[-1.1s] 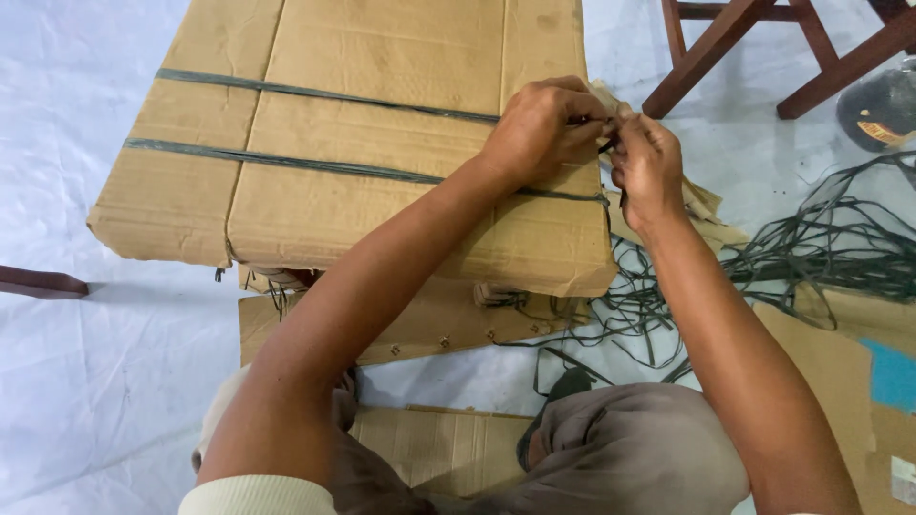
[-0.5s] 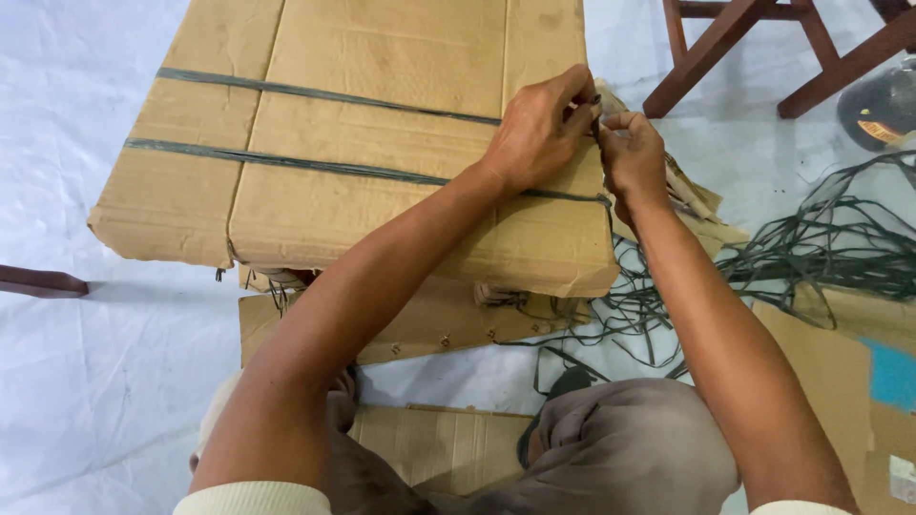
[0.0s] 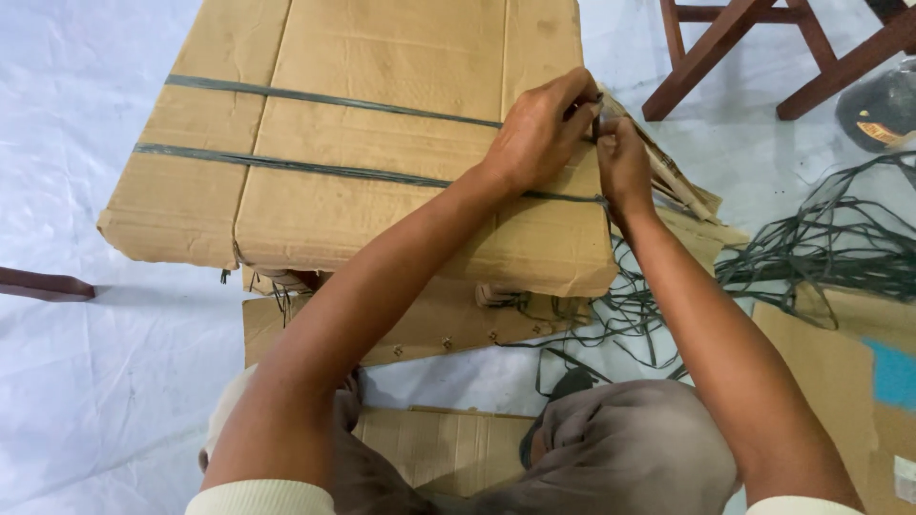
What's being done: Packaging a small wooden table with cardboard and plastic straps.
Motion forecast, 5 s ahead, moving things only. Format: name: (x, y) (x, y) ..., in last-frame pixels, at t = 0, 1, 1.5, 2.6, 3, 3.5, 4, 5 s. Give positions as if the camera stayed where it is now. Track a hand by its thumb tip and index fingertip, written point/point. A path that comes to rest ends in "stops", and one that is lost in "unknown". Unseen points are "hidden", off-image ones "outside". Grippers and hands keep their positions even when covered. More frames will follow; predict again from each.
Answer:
dark plastic strap end: (597, 120) (597, 117) (601, 133) (598, 131) (601, 131) (602, 145) (600, 149) (603, 178)
left hand: (594, 106)/(583, 99) (590, 127)/(598, 94) (592, 142)/(617, 97) (589, 132)/(618, 88) (594, 132)/(604, 111) (599, 151)/(596, 139) (595, 138)/(590, 130) (605, 144)/(601, 134)
right hand: (602, 136)/(599, 132) (613, 163)/(604, 147) (608, 156)/(605, 153) (610, 141)/(607, 139) (610, 143)/(605, 149) (612, 138)/(607, 150) (604, 163)/(605, 165) (593, 216)/(596, 194)

